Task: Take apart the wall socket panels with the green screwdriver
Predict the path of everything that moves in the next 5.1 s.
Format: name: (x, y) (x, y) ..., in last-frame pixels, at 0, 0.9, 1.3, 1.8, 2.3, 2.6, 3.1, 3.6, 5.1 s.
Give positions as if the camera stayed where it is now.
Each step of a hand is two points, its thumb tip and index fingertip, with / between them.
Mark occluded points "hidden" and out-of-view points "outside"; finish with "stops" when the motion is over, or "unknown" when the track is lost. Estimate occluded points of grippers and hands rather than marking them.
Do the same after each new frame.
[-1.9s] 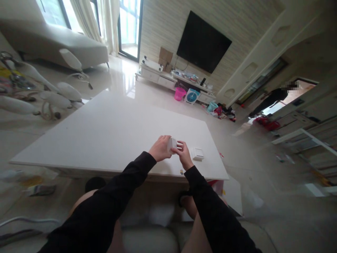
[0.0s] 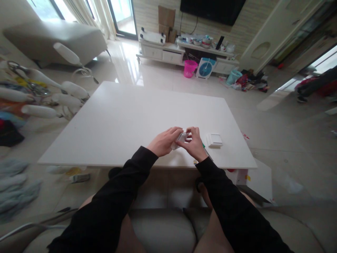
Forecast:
wall socket with white back box: (179, 140) (181, 139) (181, 140) (177, 136) (177, 141) (181, 149) (185, 150) (185, 153) (186, 142)
white square socket cover frame: hidden hidden hidden (181, 135) hidden hidden hidden (190, 153) (193, 143)
left hand: (174, 143)/(184, 134) (174, 142)/(186, 134) (175, 143)/(186, 135) (182, 149)/(182, 124) (182, 144)/(181, 127) (186, 135)/(186, 134) (189, 134)/(192, 138) (191, 137)/(194, 142) (191, 145)/(187, 126)
right hand: (175, 141)/(185, 135) (177, 140)/(186, 135) (177, 141)/(187, 137) (180, 138)/(182, 129) (176, 150)/(185, 136) (188, 137)/(192, 139) (191, 130)/(192, 139) (187, 132)/(194, 141) (195, 130)/(190, 136)

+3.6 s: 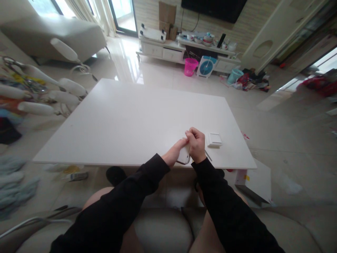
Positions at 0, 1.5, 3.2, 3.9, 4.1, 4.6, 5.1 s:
wall socket with white back box: (183, 153) (185, 142) (182, 141) (167, 138) (164, 137) (169, 146) (168, 149)
white square socket cover frame: (188, 153) (192, 142) (196, 137) (181, 135) (179, 139) (181, 137) (182, 137)
green-handled screwdriver: (206, 153) (206, 153) (206, 153) (206, 153) (206, 153) (206, 153) (200, 140)
left hand: (190, 136)/(193, 141) (188, 145)/(185, 125) (180, 134)/(182, 124) unknown
right hand: (185, 131)/(193, 141) (194, 130)/(189, 136) (205, 122)/(199, 136) (183, 137)/(181, 139) (181, 140)/(180, 143) (182, 142)/(179, 143) (193, 145)/(193, 141)

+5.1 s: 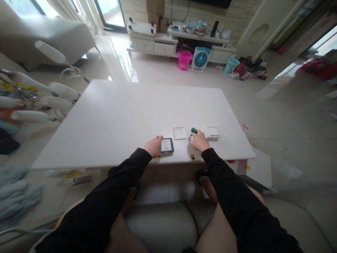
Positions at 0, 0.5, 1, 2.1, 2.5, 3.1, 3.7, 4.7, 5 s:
green-handled screwdriver: (196, 134) (196, 134) hidden hidden hidden hidden (170, 108) stops
left hand: (159, 155)/(163, 142) (166, 154)/(166, 134) (179, 124)/(177, 126) (180, 130)/(177, 128) (180, 130)/(177, 129) (175, 131)/(176, 129) stops
right hand: (192, 140)/(191, 136) (196, 139)/(191, 136) (175, 128)/(180, 128) (174, 127)/(175, 126) stops

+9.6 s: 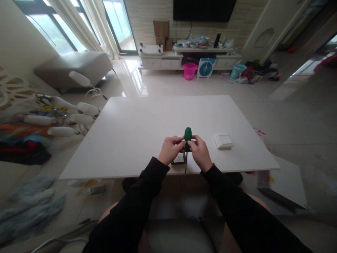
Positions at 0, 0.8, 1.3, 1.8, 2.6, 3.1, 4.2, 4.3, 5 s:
green-handled screwdriver: (187, 143) (188, 143) (188, 143) (188, 144) (202, 145) (203, 142) (188, 142) stops
left hand: (189, 142)/(189, 140) (189, 142)/(189, 140) (188, 142)/(189, 140) (188, 142)/(189, 141) (177, 167)/(176, 152) (173, 163)/(175, 155) stops
right hand: (187, 141)/(187, 139) (187, 140)/(187, 138) (187, 140)/(187, 139) (187, 141)/(187, 139) (200, 147)/(201, 144) (200, 143)/(201, 141) (187, 146)/(186, 133) (187, 146)/(185, 134) (186, 142)/(187, 137)

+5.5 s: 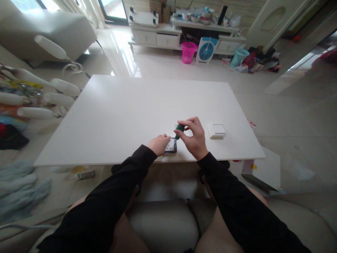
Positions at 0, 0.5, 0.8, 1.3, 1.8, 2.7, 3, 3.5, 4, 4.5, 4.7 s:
right hand: (177, 129)/(177, 123) (179, 129)/(179, 126) (181, 129)/(182, 122) (183, 128)/(183, 122) (179, 129)/(180, 126) (182, 128)/(179, 123) (182, 127)/(179, 122) (180, 128)/(179, 122) (185, 127)/(180, 121) stops

